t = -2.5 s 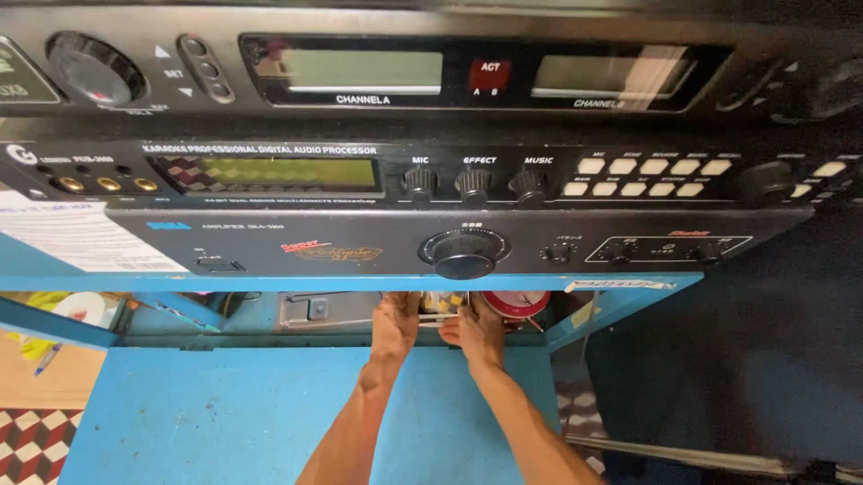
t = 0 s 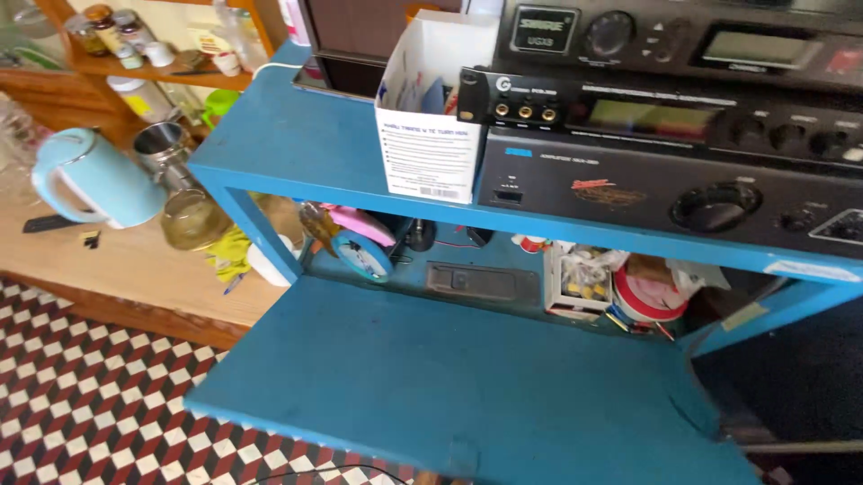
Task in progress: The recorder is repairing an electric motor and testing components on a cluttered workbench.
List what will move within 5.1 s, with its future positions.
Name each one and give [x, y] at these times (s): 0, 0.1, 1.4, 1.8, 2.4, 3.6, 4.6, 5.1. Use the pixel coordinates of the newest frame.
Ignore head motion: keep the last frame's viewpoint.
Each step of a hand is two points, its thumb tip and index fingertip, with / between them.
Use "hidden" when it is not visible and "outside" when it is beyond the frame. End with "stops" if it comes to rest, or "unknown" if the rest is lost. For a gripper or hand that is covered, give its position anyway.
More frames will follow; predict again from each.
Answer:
blue drop-down cabinet door: hidden [446, 383] [365, 227] [365, 227] hidden hidden hidden hidden

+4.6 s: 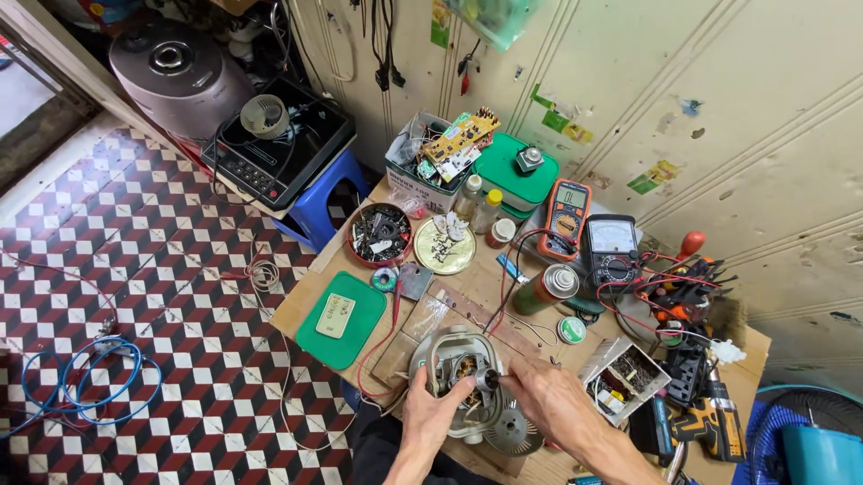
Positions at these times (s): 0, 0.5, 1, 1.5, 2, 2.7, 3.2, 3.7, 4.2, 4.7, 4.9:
left hand: [470, 382]/[443, 366] [473, 386]/[429, 360] [479, 387]/[428, 362] [479, 388]/[431, 352] [473, 391]/[434, 352] [450, 384]/[435, 353] [445, 384]/[431, 356] [446, 383]/[433, 357] [444, 383]/[432, 357] [472, 386]/[442, 357] [476, 385]/[440, 365]
right hand: [504, 383]/[520, 381] [509, 384]/[525, 389] [514, 387]/[525, 383] [513, 389]/[526, 400] [507, 399]/[525, 405] [489, 404]/[487, 379] [475, 399]/[477, 381] [474, 398]/[478, 382] [472, 396]/[484, 391] [519, 397]/[518, 384] [526, 391]/[525, 379]

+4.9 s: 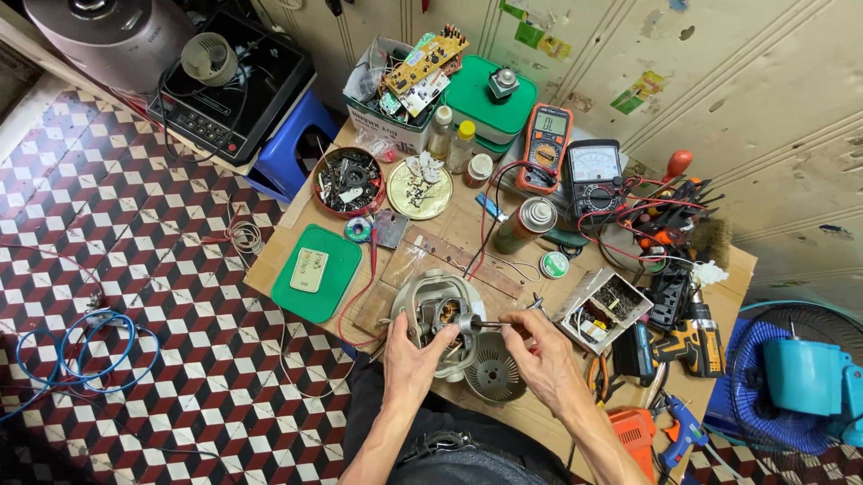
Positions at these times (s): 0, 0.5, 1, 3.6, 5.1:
electric motor in grey housing: [438, 319] [440, 322] [441, 321] [442, 339] [425, 321]
crumpled white tissue: [426, 168] [426, 168] [426, 168] [453, 202] [463, 305]
left hand: [455, 330]/[419, 313] [458, 333]/[424, 315] [456, 332]/[420, 311] [471, 378]/[422, 326] [458, 325]/[423, 305]
right hand: [505, 332]/[504, 320] [484, 335]/[479, 321] [508, 347]/[478, 323] [464, 200]/[456, 192] [491, 336]/[476, 318]

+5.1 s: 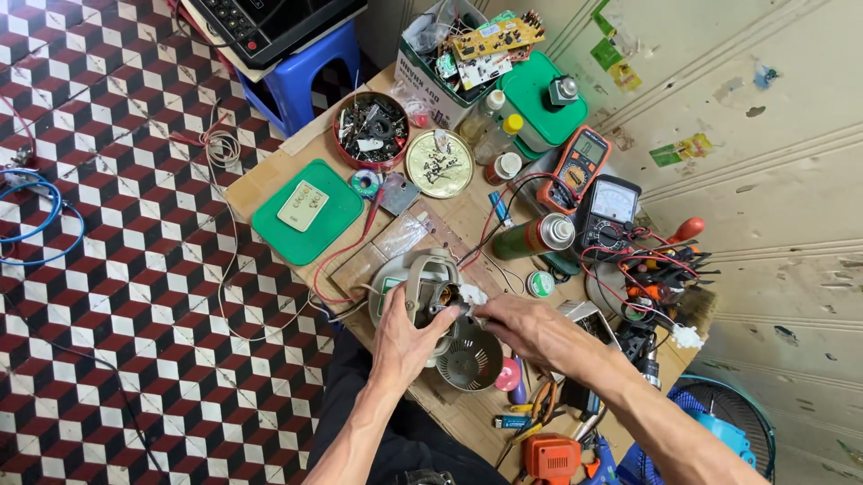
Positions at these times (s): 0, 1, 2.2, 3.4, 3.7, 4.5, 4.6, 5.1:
crumpled white tissue: [472, 295] [467, 287] [465, 312] [460, 313] [464, 317] [464, 195] [458, 188] [435, 143]
stack of circuit boards: [494, 43] [494, 43] [494, 43] [494, 43] [494, 43] [494, 43] [494, 43] [484, 4]
left hand: [454, 313]/[421, 282] [454, 312]/[420, 282] [451, 314]/[416, 283] [450, 314]/[415, 283] [450, 316]/[417, 284] [424, 284]/[402, 252] [415, 254]/[400, 229] [447, 37]/[440, 25]
right hand: [488, 333]/[477, 311] [476, 323]/[482, 311] [472, 310]/[478, 312] [477, 305]/[474, 311] [487, 313]/[476, 319] [475, 189]/[481, 184] [469, 176]/[473, 170] [455, 116]/[469, 117]

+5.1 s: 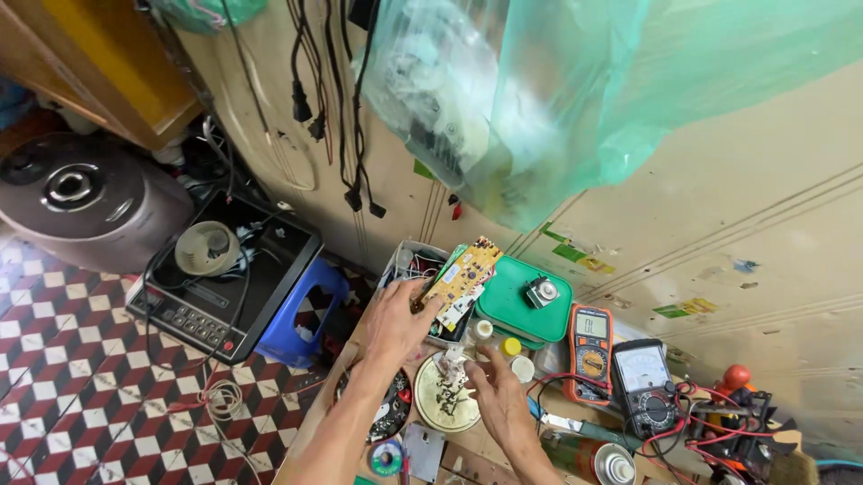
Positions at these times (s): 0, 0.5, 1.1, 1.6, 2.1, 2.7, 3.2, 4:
stack of circuit boards: [461, 279] [482, 274] [468, 259] [512, 281] [529, 287] [535, 294] stops
metal timer switch with black knob: [541, 291] [541, 291] [541, 291] [553, 293] [618, 342] [587, 417] outside outside
left hand: [435, 301]/[422, 283] [466, 300]/[449, 266] [458, 280]/[448, 250] [522, 277]/[515, 273] [552, 281]/[530, 291] [594, 447]/[572, 399] outside outside
right hand: [470, 367]/[479, 348] [490, 384]/[491, 374] [497, 384]/[491, 375] [546, 307]/[565, 275] [604, 349]/[629, 326] [615, 430]/[591, 392] outside/[555, 473] outside

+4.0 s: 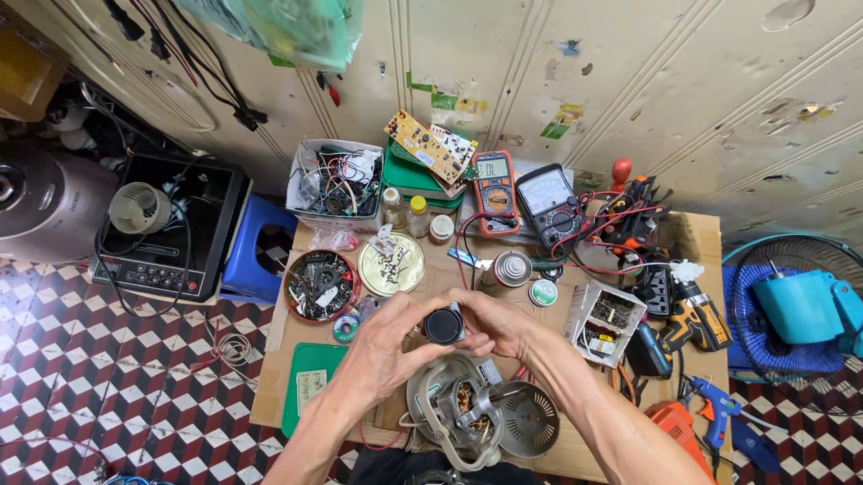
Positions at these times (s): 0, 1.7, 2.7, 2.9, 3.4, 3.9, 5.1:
metal timer switch with black knob: [444, 325] [544, 150] [516, 132] stops
left hand: [446, 352]/[442, 301] [390, 338]/[404, 330] [302, 194]/[294, 178] [318, 184]/[315, 162] [307, 186]/[305, 178] [334, 146]/[335, 130] [333, 159]/[333, 142]
right hand: [445, 294]/[445, 328] [534, 156]/[558, 140] [494, 150]/[510, 135] [382, 197]/[389, 187] [353, 184]/[348, 171] [353, 205]/[352, 179] [367, 238]/[366, 223]

